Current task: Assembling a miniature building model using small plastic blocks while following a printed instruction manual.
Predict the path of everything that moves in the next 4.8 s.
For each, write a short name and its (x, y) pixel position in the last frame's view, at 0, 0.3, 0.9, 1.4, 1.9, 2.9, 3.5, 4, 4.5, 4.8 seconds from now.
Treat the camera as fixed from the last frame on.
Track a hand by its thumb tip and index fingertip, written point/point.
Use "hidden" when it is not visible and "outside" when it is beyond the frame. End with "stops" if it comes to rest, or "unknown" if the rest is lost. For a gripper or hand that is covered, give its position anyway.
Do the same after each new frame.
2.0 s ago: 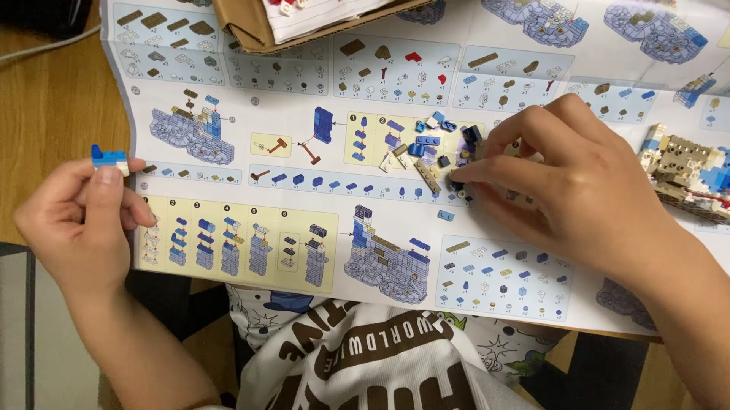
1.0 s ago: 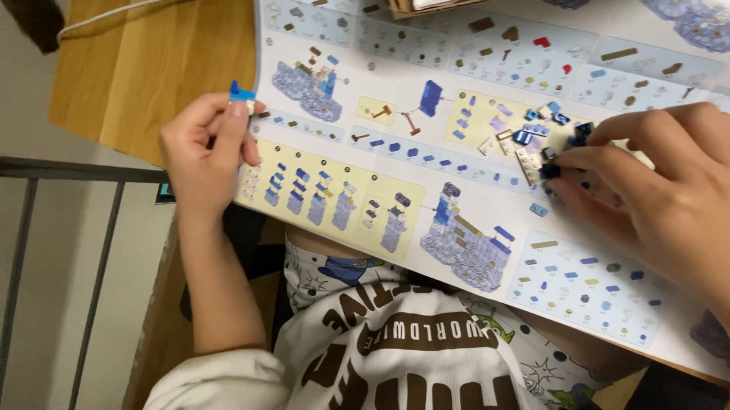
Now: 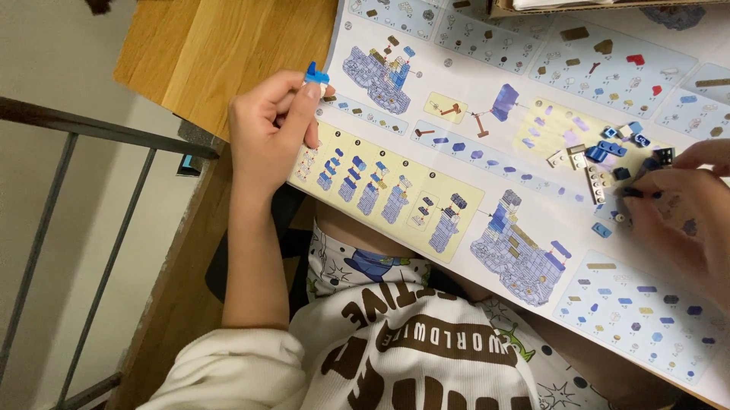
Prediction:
blue and white block assembly: (317, 77) (319, 77) (313, 80) (321, 79) (321, 80) (312, 77) (293, 69) stops
pair of small navy tiles: (631, 192) (633, 191) (582, 211) (545, 217) stops
left hand: (314, 87)/(327, 94) (317, 86)/(331, 96) (312, 82)/(325, 88) (314, 86)/(332, 92) (315, 86)/(330, 90) (308, 83)/(324, 87) (288, 79)/(298, 86) (287, 78)/(292, 85) stops
right hand: (642, 206)/(651, 172) (644, 202)/(652, 174) (585, 229)/(597, 197) (578, 226)/(557, 193) (655, 179)/(637, 164) outside/(722, 144) (702, 320)/outside (714, 332)/outside (686, 327)/outside (687, 323)/outside

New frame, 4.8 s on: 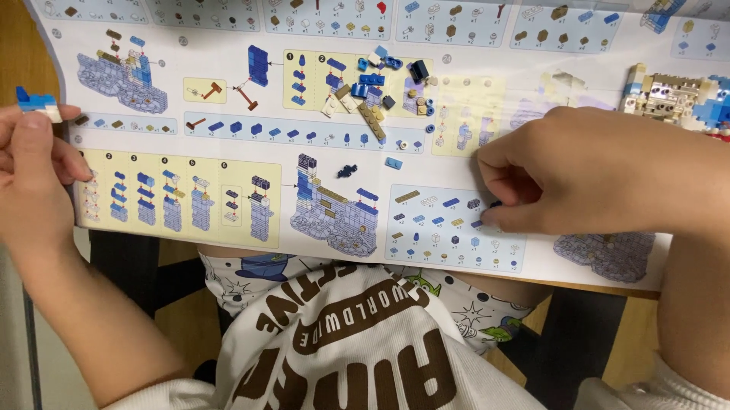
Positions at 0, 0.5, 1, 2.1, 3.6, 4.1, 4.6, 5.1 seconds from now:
blue and white block assembly: (39, 104) (41, 107) (133, 140) (418, 248) (409, 234) stops
dark gray brick: (419, 72) (419, 72) (419, 72) (419, 72) (419, 72) (418, 77) (456, 50) (447, 63)
left hand: (33, 117)/(55, 121) (37, 114)/(69, 115) (131, 163)/(160, 150) (407, 267)/(380, 302) (396, 253)/(378, 293) (389, 256)/(371, 294) (389, 257)/(386, 290) (391, 254)/(373, 295)
right hand: (495, 223)/(534, 212) (489, 229)/(527, 207) (494, 222)/(530, 200) (494, 223)/(531, 211) (444, 118)/(467, 88) (415, 82)/(429, 78) (462, 33)/(473, 41) (447, 53)/(471, 57)

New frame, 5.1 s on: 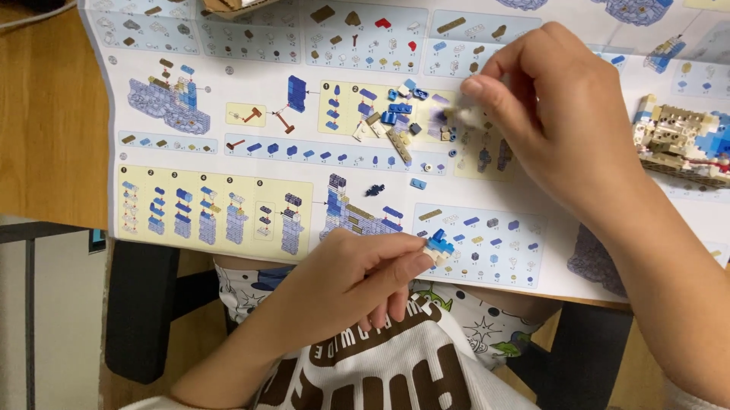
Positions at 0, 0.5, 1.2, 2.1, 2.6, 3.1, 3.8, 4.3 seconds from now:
blue and white block assembly: (439, 247) (439, 247) (423, 240) (427, 243) (432, 243) (435, 243) stops
left hand: (425, 262)/(406, 301) (424, 260)/(441, 245) (412, 243)/(437, 246) (413, 246)/(429, 261) (414, 251)/(426, 272) (419, 253)/(427, 275) (423, 264)/(424, 288) (424, 264)/(421, 290)
right hand: (472, 82)/(493, 86) (481, 91)/(490, 70) (495, 98)/(485, 99) (492, 196)/(546, 267) (493, 192)/(500, 257) (489, 186)/(499, 256) (492, 192)/(500, 259) (494, 194)/(446, 238)

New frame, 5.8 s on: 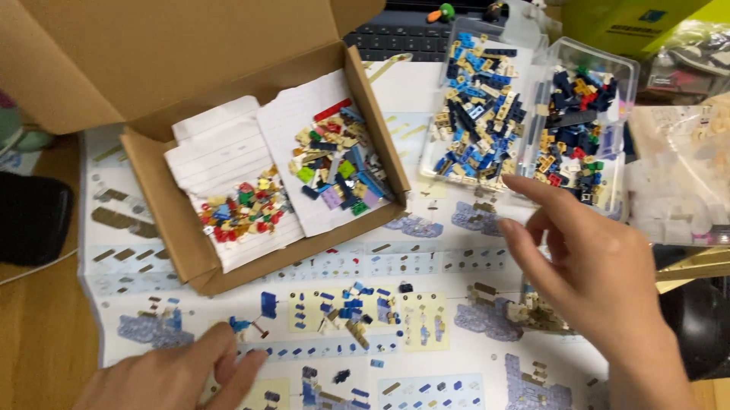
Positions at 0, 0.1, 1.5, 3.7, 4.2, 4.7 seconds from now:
left hand: (264, 355)/(208, 379) (352, 379)/(300, 376) (410, 180)/(429, 192) (409, 369)/(403, 379) (411, 380)/(404, 377) (419, 385)/(410, 361)
right hand: (509, 227)/(507, 180) (496, 217)/(501, 175) (469, 189)/(501, 200) unknown

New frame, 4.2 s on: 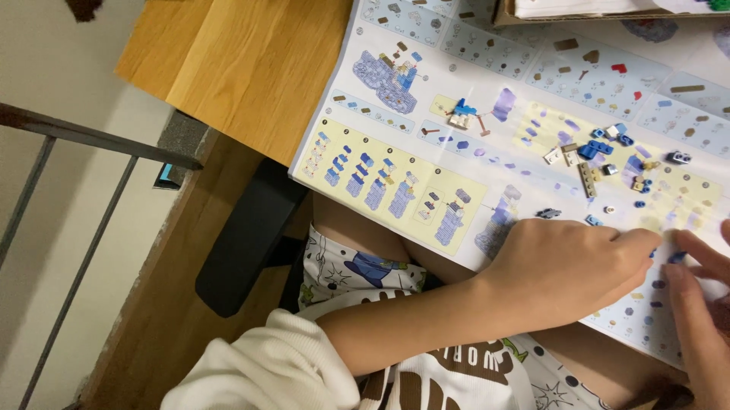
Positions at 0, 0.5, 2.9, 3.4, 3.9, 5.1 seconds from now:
blue and white block assembly: (462, 113) (462, 113) (462, 113) (462, 113) (462, 113) (464, 129)
left hand: (641, 254)/(626, 250) (638, 268)/(639, 239) (626, 246)/(612, 254) (628, 248)/(621, 245) (632, 256)/(622, 251) (507, 152)/(506, 104)
right hand: (675, 265)/(718, 224) (687, 275)/(719, 246) unknown

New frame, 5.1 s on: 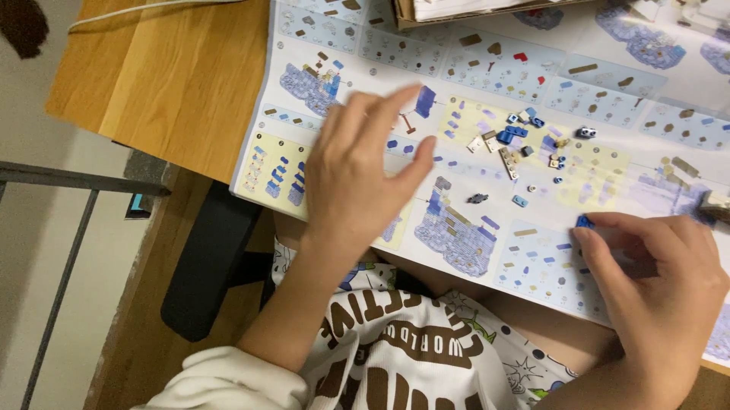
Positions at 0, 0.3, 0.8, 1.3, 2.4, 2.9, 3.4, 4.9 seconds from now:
blue and white block assembly: (394, 126) (394, 130) (441, 207) (458, 208) (451, 199) (452, 206) hidden (468, 229)
small blue plate: (586, 222) (592, 221) (607, 221) (616, 219) hidden (690, 216) (697, 205) (686, 201)
small blue plate: (581, 223) (586, 221) (598, 217) (604, 215) hidden (686, 218) (697, 212) (683, 208)
left hand: (433, 144)/(422, 99) (411, 136)/(409, 101) (457, 221)/(474, 189) (475, 230)/(492, 199) (471, 217)/(476, 191) (478, 219)/(488, 201) (469, 223)/(497, 224) (482, 238)/(499, 207)
right hand: (584, 228)/(599, 215) (588, 230)/(595, 217) (606, 228)/(605, 211) (592, 224)/(615, 201) (667, 215)/(667, 205) (680, 222)/(676, 205) (694, 223)/(696, 216) (486, 270)/(486, 240)

